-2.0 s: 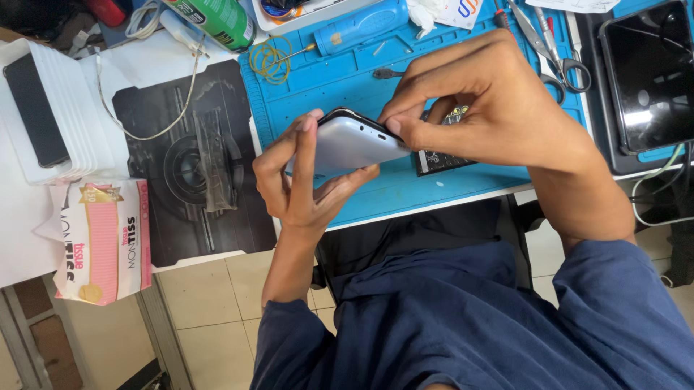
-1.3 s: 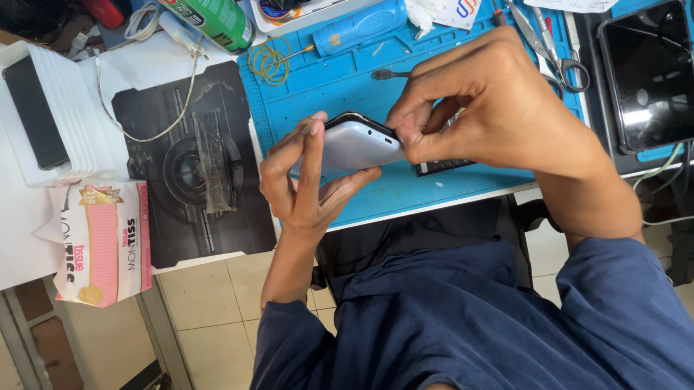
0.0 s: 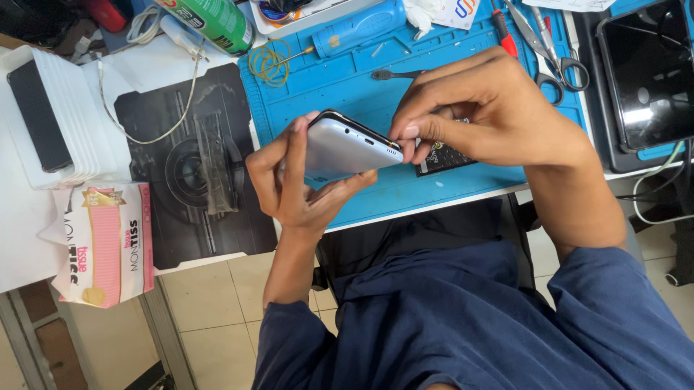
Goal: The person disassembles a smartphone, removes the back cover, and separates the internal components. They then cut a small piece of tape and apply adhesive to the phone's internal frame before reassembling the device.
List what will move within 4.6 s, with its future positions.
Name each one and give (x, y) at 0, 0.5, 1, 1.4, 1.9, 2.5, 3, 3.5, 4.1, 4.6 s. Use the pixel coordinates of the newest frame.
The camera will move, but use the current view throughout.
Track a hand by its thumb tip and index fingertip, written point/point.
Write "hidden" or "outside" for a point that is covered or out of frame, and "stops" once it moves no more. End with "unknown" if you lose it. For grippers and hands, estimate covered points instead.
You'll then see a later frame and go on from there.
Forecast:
light blue smartphone body: (339, 152) (355, 153) (359, 152) (363, 152) (357, 154) (363, 153) (363, 154) (362, 157) (360, 156) (365, 156)
phone display panel: (347, 119) (355, 124) (360, 123) (365, 123) (363, 119) (366, 123) (366, 125) (366, 127) (362, 125) (368, 128)
left hand: (382, 163)/(302, 121) (387, 164)/(323, 128) (386, 162)/(330, 130) (388, 161)/(341, 128) (388, 165)/(337, 127) (389, 164)/(342, 127) (392, 166)/(343, 128) (391, 167)/(340, 132) (393, 164)/(332, 130) (391, 167)/(344, 133)
right hand: (409, 129)/(399, 133) (391, 125)/(380, 114) (392, 127)/(383, 117) (403, 134)/(406, 124) (397, 117)/(403, 109) (391, 118)/(387, 111) (392, 129)/(391, 116) (392, 134)/(391, 121) (397, 124)/(389, 117) (407, 142)/(402, 130)

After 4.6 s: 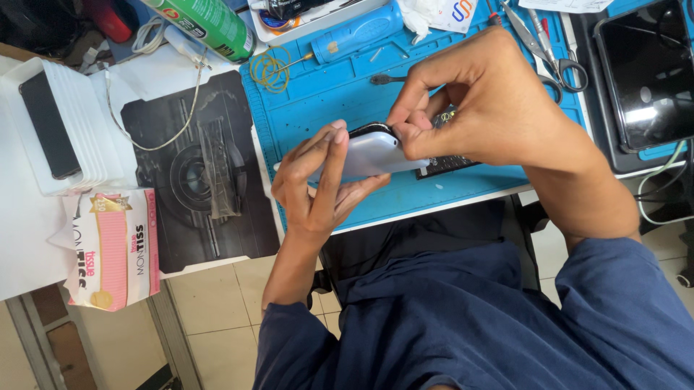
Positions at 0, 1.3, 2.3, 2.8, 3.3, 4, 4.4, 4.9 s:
light blue smartphone body: (364, 156) (358, 158) (350, 164) (339, 168) (339, 169) (346, 172) stops
phone display panel: (367, 128) (363, 125) (385, 141) (393, 146) (322, 152) (344, 153) (346, 154) (348, 158)
left hand: (391, 167)/(343, 133) (391, 169)/(338, 131) (378, 170)/(370, 143) (365, 164)/(383, 145) (370, 172)/(390, 144) (383, 180)/(409, 155) (382, 179)/(401, 159) (387, 188)/(408, 164)
right hand: (406, 141)/(400, 129) (393, 106)/(402, 109) (421, 141)/(414, 127) (430, 151)/(420, 130) (434, 144)/(428, 135) (423, 153)/(416, 142) (429, 166)/(416, 142) (435, 159)/(422, 144)

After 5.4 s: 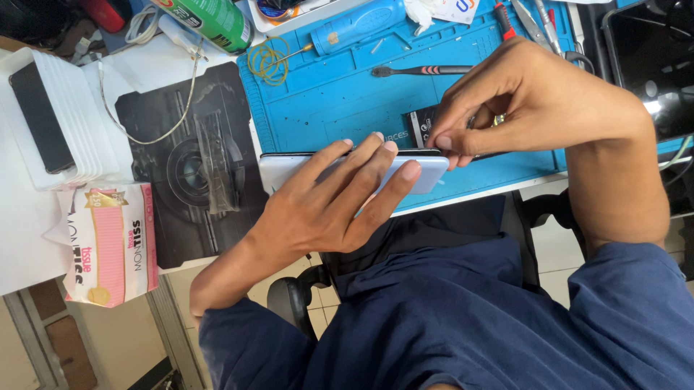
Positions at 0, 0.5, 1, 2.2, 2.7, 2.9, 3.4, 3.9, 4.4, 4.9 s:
phone display panel: (352, 153) (352, 153) (354, 151) (337, 151) (346, 153) (346, 153) (344, 150) (336, 148) (344, 152) (344, 151)
left hand: (394, 180)/(413, 159) (393, 177)/(413, 158) (392, 180)/(417, 157) (372, 167)/(393, 154) (383, 170)/(408, 152) (384, 171)/(407, 154) (378, 166)/(401, 151) (371, 164)/(387, 150) (383, 168)/(406, 154) (374, 163)/(402, 151)
right hand: (454, 142)/(438, 138) (448, 145)/(440, 140) (448, 149)/(436, 148) (447, 132)/(433, 121) (442, 157)/(436, 142) (443, 159)/(437, 142) (448, 156)/(444, 135) (452, 140)/(439, 126) (450, 148)/(439, 136) (444, 157)/(445, 137)

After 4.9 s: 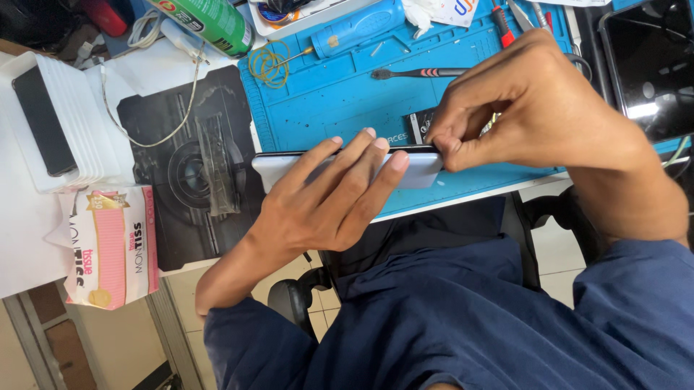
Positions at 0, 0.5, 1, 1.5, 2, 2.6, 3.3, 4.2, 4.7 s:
light blue smartphone body: (347, 170) (338, 169) (340, 162) (338, 159) (342, 144) (344, 128) (341, 120) (361, 143) (360, 145)
phone display panel: (343, 151) (328, 154) (331, 146) (327, 144) (342, 134) (346, 120) (357, 115) (379, 143) (414, 123)
left hand: (373, 162)/(401, 150) (357, 172)/(366, 172) (359, 159)/(373, 157) (357, 166)/(366, 161) (374, 179)/(395, 174) (384, 179)/(411, 180) (375, 168)/(314, 64) (398, 175)/(361, 102) (374, 179)/(329, 111)
right hand: (443, 157)/(444, 136) (454, 104)/(454, 110) (424, 132)/(426, 130) (438, 120)/(436, 124) (400, 163)/(370, 121) (415, 178)/(375, 144) (394, 173)/(371, 102) (398, 177)/(374, 113) (419, 164)/(399, 99)

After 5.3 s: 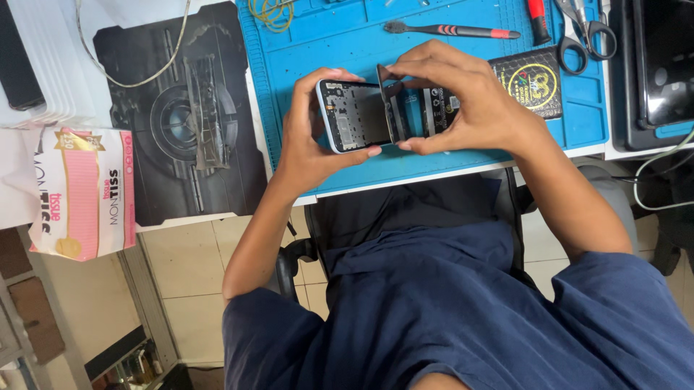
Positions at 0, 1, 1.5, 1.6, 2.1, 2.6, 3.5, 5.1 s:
light blue smartphone body: (355, 115) (351, 96) (356, 91) (356, 88) (353, 94) (350, 99) (352, 123) (395, 140)
phone display panel: (397, 108) (405, 70) (405, 70) (404, 69) (403, 73) (407, 65) (464, 74) (497, 156)
left hand: (379, 153)/(339, 76) (376, 154)/(343, 73) (377, 157)/(349, 73) (379, 155)/(352, 71) (380, 158)/(353, 74) (371, 154)/(340, 76) (349, 164)/(316, 110) (489, 283)/(518, 278)
right hand: (404, 148)/(386, 72) (400, 152)/(385, 73) (398, 153)/(384, 79) (398, 154)/(384, 78) (397, 155)/(384, 77) (405, 152)/(390, 73) (498, 139)/(503, 54) unknown

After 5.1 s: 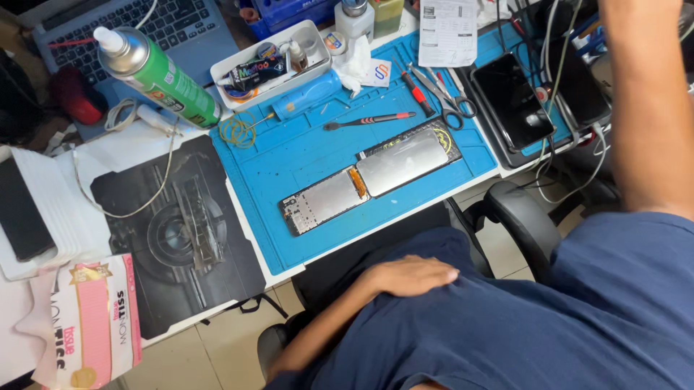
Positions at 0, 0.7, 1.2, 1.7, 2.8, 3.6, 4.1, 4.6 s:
white tape roll: hidden hidden (385, 70) (324, 117) (350, 124) (327, 136) (336, 126) (341, 126)
black-handled scissors: (447, 101) (447, 101) (447, 101) (447, 101) (447, 101) (447, 101) (447, 101) (463, 90)
left hand: (459, 287)/(480, 279) (422, 278)/(441, 266) (356, 137)/(341, 102) (338, 128)/(306, 85) (334, 127)/(332, 112) (304, 119)/(307, 118) (339, 116)/(327, 104) (344, 117)/(331, 104)

